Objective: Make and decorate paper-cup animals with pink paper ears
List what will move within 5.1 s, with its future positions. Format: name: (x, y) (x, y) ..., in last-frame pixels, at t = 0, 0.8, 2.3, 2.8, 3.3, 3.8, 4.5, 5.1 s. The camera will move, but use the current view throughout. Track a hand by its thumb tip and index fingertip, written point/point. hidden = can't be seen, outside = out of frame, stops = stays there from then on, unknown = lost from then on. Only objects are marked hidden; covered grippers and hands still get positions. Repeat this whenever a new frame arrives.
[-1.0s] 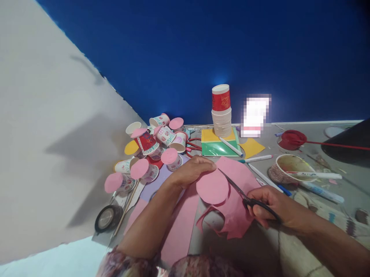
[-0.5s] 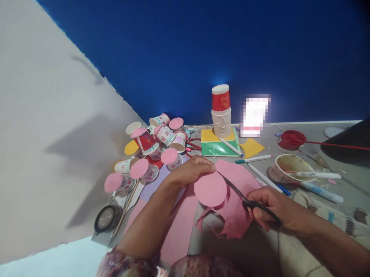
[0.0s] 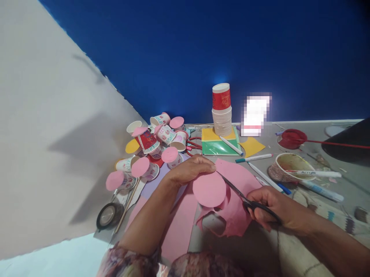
left hand: (221, 170)/(204, 176) (221, 169)/(203, 175) (220, 173)/(210, 179) (222, 180)/(209, 185) (220, 177)/(213, 180) (220, 182)/(211, 183) (222, 189)/(210, 188) (222, 191)/(210, 192)
right hand: (247, 218)/(259, 222) (245, 212)/(259, 220) (243, 210)/(259, 220) (244, 220)/(260, 222) (244, 213)/(260, 219) (244, 214)/(260, 220) (246, 218)/(260, 222) (243, 223)/(260, 225)

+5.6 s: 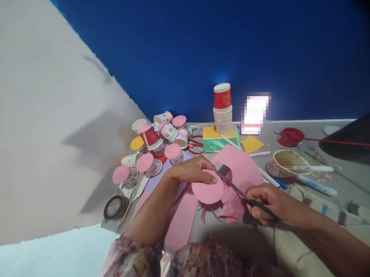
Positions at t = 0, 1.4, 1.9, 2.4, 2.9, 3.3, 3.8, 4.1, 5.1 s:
black-handled scissors: (244, 198) (243, 204) (242, 205) (242, 204) (241, 205) (241, 204) (257, 180) (262, 174) (254, 171)
pink paper circle: (208, 187) (211, 200) (211, 202) (212, 201) (212, 201) (212, 200) (230, 176) (236, 183) (219, 176)
pink paper sheet with cutouts: (239, 178) (238, 177) (239, 178) (240, 177) (240, 177) (240, 176) (235, 195) (241, 202) (235, 189)
left hand: (218, 184)/(208, 185) (219, 184)/(211, 185) (217, 185)/(208, 188) (218, 186)/(207, 188) (218, 186)/(206, 188) (218, 184)/(208, 187) (228, 172)/(215, 174) (237, 182)/(224, 179) (224, 177)/(220, 177)
right hand: (244, 215)/(258, 217) (257, 224)/(248, 227) (247, 227)/(250, 227) (245, 224)/(249, 225) (244, 225)/(250, 226) (243, 220)/(249, 223) (247, 200)/(245, 191) (245, 188)/(247, 185) (246, 178)/(249, 188)

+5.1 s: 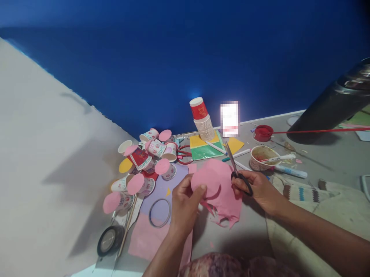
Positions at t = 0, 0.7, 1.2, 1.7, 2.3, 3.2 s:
black-handled scissors: (236, 172) (235, 175) (237, 193) (232, 218) (230, 209) (249, 226)
pink paper circle: (206, 183) (203, 228) (208, 211) (193, 223) (199, 218) (210, 224)
pink paper sheet with cutouts: (224, 192) (223, 196) (222, 188) (217, 184) (225, 186) (225, 186)
small pink paper scrap: hidden hidden hidden hidden (191, 198) (170, 200)
left hand: (210, 184)/(208, 184) (205, 229)/(206, 227) (201, 210)/(203, 215) (192, 223)/(199, 227) (195, 221)/(196, 228) (208, 225)/(209, 233)
right hand: (229, 180)/(236, 188) (229, 184)/(235, 189) (236, 209)/(244, 210) (236, 234)/(247, 242) (231, 227)/(244, 228) (249, 245)/(272, 249)

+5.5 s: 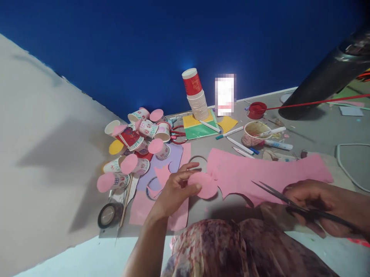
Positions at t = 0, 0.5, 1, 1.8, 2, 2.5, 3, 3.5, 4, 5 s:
black-handled scissors: (292, 204) (262, 186) (240, 173) (225, 177) (224, 176) (224, 177) (229, 181) stops
pink paper circle: (203, 185) (227, 187) (167, 170) (195, 150) (196, 152) (197, 153) (211, 159) (214, 160) stops
pink paper sheet with cutouts: (260, 175) (227, 165) (204, 157) (199, 153) stops
left hand: (204, 186)/(204, 185) (224, 187)/(227, 191) (164, 171)/(165, 167) (197, 150)/(198, 151) (198, 151)/(199, 153) (199, 152)/(199, 155) (208, 157)/(213, 169) (217, 162)/(218, 169) (216, 162)/(216, 170) (218, 161)/(215, 171)

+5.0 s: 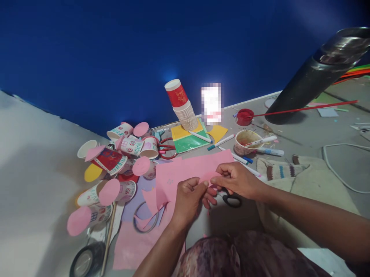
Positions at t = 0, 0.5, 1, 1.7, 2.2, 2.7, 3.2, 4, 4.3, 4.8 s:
black-handled scissors: (227, 197) (227, 197) (227, 197) (227, 197) (227, 197) (227, 197) (227, 197) (223, 195) (224, 195) (217, 181)
pink paper circle: (210, 179) (210, 181) (209, 184) (212, 187) (215, 187) (211, 184) (209, 178) (196, 176) (187, 172) (173, 168)
left hand: (213, 181)/(210, 191) (217, 186)/(212, 192) (216, 188)/(217, 194) (211, 193)/(208, 198) (216, 192)/(213, 199) (214, 188)/(211, 196) (209, 179)/(210, 183) (193, 177)/(188, 186) (182, 174)/(180, 186) (169, 172)/(170, 184)
right hand: (209, 181)/(220, 184) (209, 184)/(221, 187) (207, 188)/(222, 189) (219, 191)/(215, 186) (221, 191)/(213, 186) (222, 185)/(209, 177) (221, 176)/(216, 179) (229, 192)/(231, 190) (239, 193)/(236, 193) (226, 199)/(221, 193)

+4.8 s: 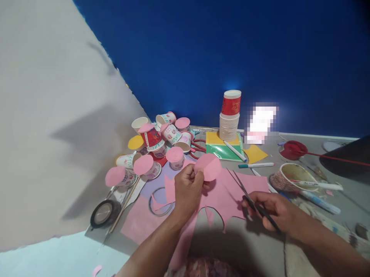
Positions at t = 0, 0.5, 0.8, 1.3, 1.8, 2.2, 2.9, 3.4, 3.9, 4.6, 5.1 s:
black-handled scissors: (250, 200) (241, 203) (241, 203) (241, 204) (240, 207) (240, 209) (240, 210) (240, 210) (241, 210) (242, 203) (242, 199)
pink paper circle: (208, 167) (219, 176) (220, 177) (219, 179) (218, 182) (219, 183) (219, 183) (219, 183) (220, 183) (209, 170) (217, 177)
left hand: (204, 169)/(201, 180) (211, 177)/(205, 189) (214, 177)/(209, 189) (220, 177)/(216, 184) (224, 178)/(219, 186) (224, 179)/(220, 187) (220, 180)/(223, 192) (221, 181)/(220, 191) (221, 181)/(219, 191) (210, 168)/(207, 179) (220, 177)/(214, 175)
right hand: (254, 225)/(246, 215) (238, 223)/(253, 222) (239, 223)/(252, 225) (237, 229)/(258, 226) (239, 231)/(249, 232) (239, 231)/(253, 234) (238, 229)/(255, 235) (237, 230)/(255, 235) (239, 231)/(253, 236) (244, 215)/(247, 213) (251, 209)/(246, 198)

